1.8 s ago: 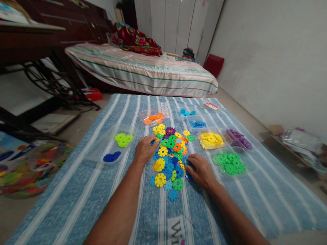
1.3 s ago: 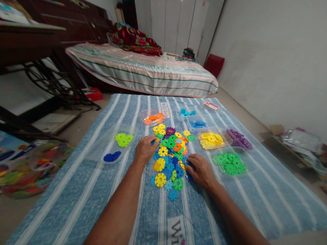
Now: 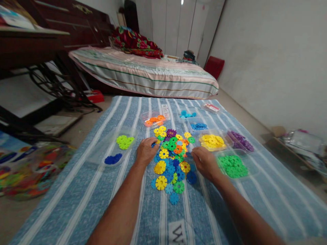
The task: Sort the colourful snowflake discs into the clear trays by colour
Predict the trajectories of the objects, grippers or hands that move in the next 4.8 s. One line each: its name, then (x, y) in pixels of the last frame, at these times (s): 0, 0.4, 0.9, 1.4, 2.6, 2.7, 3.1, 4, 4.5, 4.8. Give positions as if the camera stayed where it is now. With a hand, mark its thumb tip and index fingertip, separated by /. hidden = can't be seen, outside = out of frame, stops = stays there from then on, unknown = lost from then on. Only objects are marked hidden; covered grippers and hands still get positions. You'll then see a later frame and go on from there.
blue snowflake disc: (174, 198) (174, 198) (174, 198) (174, 198) (174, 201) (174, 201) (176, 196) (177, 165) hidden hidden
right hand: (194, 152)/(191, 156) (203, 131)/(201, 132) (192, 180)/(191, 171) (194, 176)/(192, 177) (175, 208)/(173, 196) (175, 206)/(173, 197) (177, 201)/(176, 192) (178, 165)/(177, 168) (181, 142)/(180, 144) (172, 187)/(173, 182)

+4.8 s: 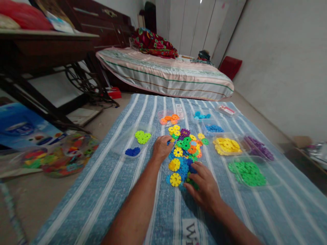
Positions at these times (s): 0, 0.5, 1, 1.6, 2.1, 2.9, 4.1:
right hand: (186, 183)/(187, 178) (184, 187)/(183, 185) (203, 115)/(205, 115) (174, 182)/(174, 170) (176, 184)/(174, 182) (208, 163)/(206, 159) (185, 171)/(181, 170)

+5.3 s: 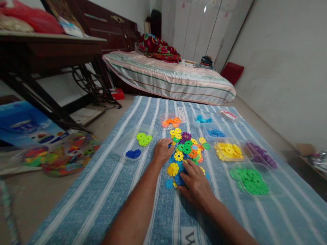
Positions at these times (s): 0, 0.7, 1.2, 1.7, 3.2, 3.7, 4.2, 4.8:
blue snowflake disc: hidden (177, 181) (177, 181) (177, 181) (176, 184) (185, 174) (226, 130) (226, 130)
right hand: (179, 186)/(179, 177) (186, 174)/(184, 173) (204, 153)/(202, 152) (179, 192)/(178, 184) (180, 189)/(174, 190) (190, 175)/(184, 177) (212, 153)/(208, 155) (194, 182)/(194, 174)

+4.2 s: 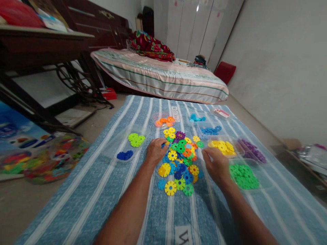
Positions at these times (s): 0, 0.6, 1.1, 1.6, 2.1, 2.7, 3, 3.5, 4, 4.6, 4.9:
large yellow snowflake disc: (194, 170) (194, 170) (194, 170) (194, 170) (194, 169) (196, 168) (220, 147) hidden hidden hidden hidden
small yellow snowflake disc: (195, 178) (195, 178) (195, 178) (195, 178) (195, 178) (195, 178) (195, 178) (195, 176) (200, 168) hidden hidden
right hand: (204, 152)/(201, 154) (188, 182)/(188, 173) (201, 154)/(201, 155) (198, 166)/(195, 167) (194, 173)/(194, 165) (201, 167)/(196, 167) (218, 150)/(216, 147) (194, 179)/(192, 172) (204, 166)/(204, 168) (201, 171)/(199, 170) (198, 175)/(197, 171)

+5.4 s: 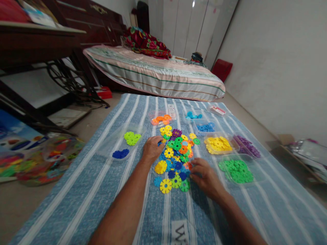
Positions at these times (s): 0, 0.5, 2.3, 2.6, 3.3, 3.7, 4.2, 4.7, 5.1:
blue snowflake disc: (192, 168) (188, 170) (203, 126) (202, 127) (201, 128) hidden hidden hidden hidden
dark blue snowflake disc: (182, 176) (182, 176) (182, 176) (182, 176) (182, 176) (182, 176) (182, 176) (179, 168) (180, 167)
right hand: (192, 174)/(189, 175) (190, 174)/(186, 171) (206, 127)/(204, 126) unknown

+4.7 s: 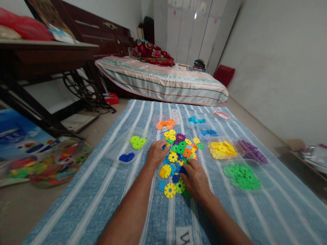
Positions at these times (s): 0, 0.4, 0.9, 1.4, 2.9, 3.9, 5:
lime green snowflake disc: (180, 186) (180, 186) (180, 186) hidden (181, 188) (130, 142) hidden
left hand: (167, 148)/(169, 145) (167, 148)/(169, 145) (167, 151)/(168, 145) (156, 169)/(158, 163) (157, 169)/(159, 165) (131, 143)/(133, 150) (173, 182)/(173, 188)
right hand: (183, 173)/(180, 168) (185, 173)/(184, 168) (186, 172)/(186, 167) (172, 192)/(171, 182) (185, 187)/(184, 185) (197, 157)/(196, 155) (198, 155)/(195, 156)

